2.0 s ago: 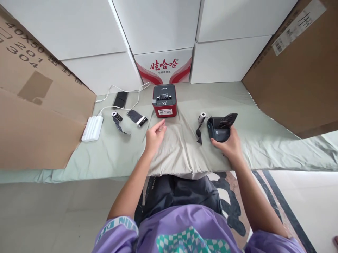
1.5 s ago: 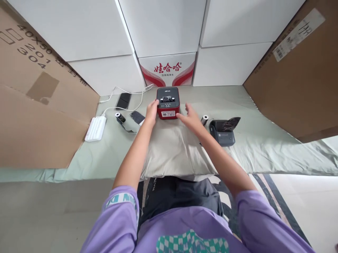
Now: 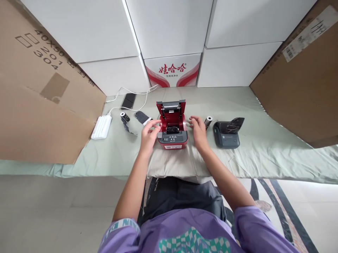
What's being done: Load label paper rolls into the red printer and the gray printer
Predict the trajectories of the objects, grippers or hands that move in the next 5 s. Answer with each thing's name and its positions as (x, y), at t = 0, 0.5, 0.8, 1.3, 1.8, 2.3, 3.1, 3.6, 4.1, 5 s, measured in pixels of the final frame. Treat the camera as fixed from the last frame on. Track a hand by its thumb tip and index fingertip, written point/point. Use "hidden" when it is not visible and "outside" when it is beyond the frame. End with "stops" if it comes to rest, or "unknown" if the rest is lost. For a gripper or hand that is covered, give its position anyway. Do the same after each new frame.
red label printer: (172, 131) (172, 131) (172, 131) (172, 131) (172, 131) (172, 131) (173, 129) (174, 128) (173, 129) (171, 99)
thin black label roll: (172, 129) (175, 126) (140, 133) (140, 144) stops
black label roll with white core: (208, 122) (208, 122) (209, 117) (213, 112) (172, 124) (173, 127) hidden hidden hidden hidden
left hand: (161, 126)/(163, 121) (173, 128)/(176, 126) (142, 136)/(142, 129) (141, 145)/(142, 139) (141, 145)/(142, 139) (140, 145)/(142, 138) (172, 148)/(173, 141) (161, 138)/(166, 133) (160, 133)/(162, 127) unknown
right hand: (192, 119)/(190, 118) (193, 122)/(190, 120) (207, 115)/(204, 113) (210, 115)/(210, 108) (173, 126)/(171, 122) (175, 125)/(173, 126) (184, 118)/(181, 115) (184, 126)/(182, 109) (183, 128)/(186, 115) (171, 106)/(180, 93)

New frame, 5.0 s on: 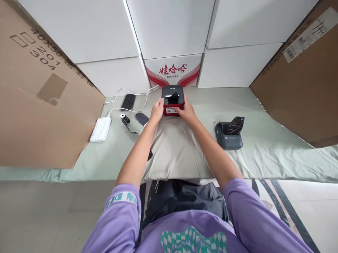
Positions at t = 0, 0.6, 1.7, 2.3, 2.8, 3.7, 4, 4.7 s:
gray label printer: (229, 136) (229, 133) (181, 137) stops
black label roll with white core: hidden hidden hidden hidden (180, 131) (181, 131) (142, 122) (115, 138)
right hand: (173, 108)/(181, 95) (219, 141)/(236, 129) (181, 144)/(192, 131) (174, 148)/(193, 132) stops

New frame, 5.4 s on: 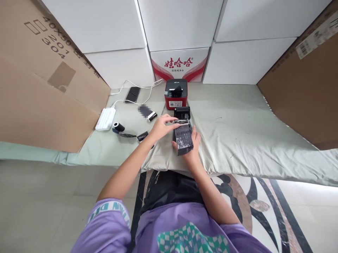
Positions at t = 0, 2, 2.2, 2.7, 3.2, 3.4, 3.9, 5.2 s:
red label printer: (176, 94) (176, 94) (176, 94) (176, 94) (176, 94) (176, 94) (176, 94) (175, 111)
gray label printer: (183, 126) (184, 133) (183, 132) (184, 133) (183, 132) (183, 133) (213, 125) (216, 128)
left hand: (179, 125)/(179, 121) (178, 128)/(177, 119) (178, 129)/(177, 120) (178, 129)/(177, 122) (179, 128)/(177, 122) (179, 129)/(177, 122) (205, 119)/(206, 113) unknown

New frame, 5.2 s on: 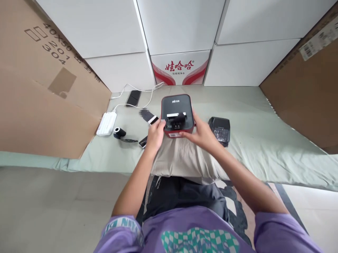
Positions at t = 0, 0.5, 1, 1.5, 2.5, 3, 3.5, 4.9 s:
red label printer: (177, 116) (182, 132) (181, 133) (182, 133) (181, 133) (181, 132) (182, 118) (182, 118)
black label roll with white core: hidden hidden (181, 131) (182, 130) (132, 123) stops
black and white label roll: (152, 119) (152, 119) (152, 119) (152, 119) (152, 119) (151, 113) (173, 131) (178, 126)
right hand: (179, 132)/(184, 108) (182, 149)/(194, 126) (183, 149)/(193, 128) (184, 149)/(193, 128) (184, 148)/(192, 130) (184, 149)/(193, 129) (170, 135)/(167, 120) (185, 125)/(179, 123)

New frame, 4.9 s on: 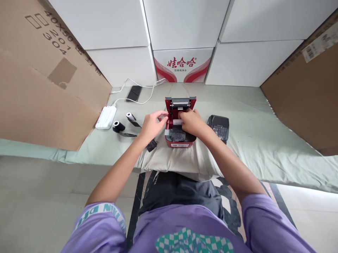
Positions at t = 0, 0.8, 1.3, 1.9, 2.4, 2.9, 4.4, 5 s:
red label printer: (180, 130) (180, 129) (180, 127) (177, 114) (166, 95) stops
gray label printer: (219, 128) (219, 128) (219, 128) (219, 128) (219, 128) (219, 128) (180, 135) (180, 135)
left hand: (167, 118)/(170, 115) (167, 107)/(170, 102) (168, 125)/(168, 114) (165, 117)/(166, 109) (158, 95)/(161, 88) (200, 124)/(201, 119) (169, 138)/(171, 132) (169, 138)/(169, 131)
right hand: (185, 122)/(179, 120) (194, 105)/(189, 106) (191, 124)/(193, 112) (174, 129)/(187, 107) (163, 104)/(171, 92) (235, 122)/(231, 119) (186, 132)/(187, 124) (188, 120)/(183, 116)

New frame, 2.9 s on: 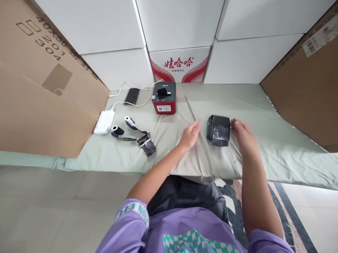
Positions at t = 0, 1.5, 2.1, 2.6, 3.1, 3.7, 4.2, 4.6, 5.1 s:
gray label printer: (219, 130) (180, 138) (179, 138) (179, 137) (179, 138) (179, 136) stops
black label roll with white core: (117, 131) (117, 131) (117, 131) (117, 131) (117, 131) (117, 131) (117, 131) (111, 128) (180, 120)
black label roll with white core: hidden hidden (179, 130) (179, 130) (178, 129) (152, 103) (145, 115) stops
left hand: (200, 125)/(200, 119) (169, 141)/(170, 135) (169, 141)/(169, 133) (169, 140)/(169, 133) (169, 141)/(169, 133) (169, 141)/(169, 133) (170, 141)/(170, 136) unknown
right hand: (235, 121)/(232, 118) (186, 134)/(187, 125) (187, 121)/(182, 117) (185, 119)/(181, 119) (182, 128)/(180, 126) (156, 106)/(152, 100) (133, 114)/(131, 111) (112, 129)/(114, 127) (183, 124)/(176, 116)

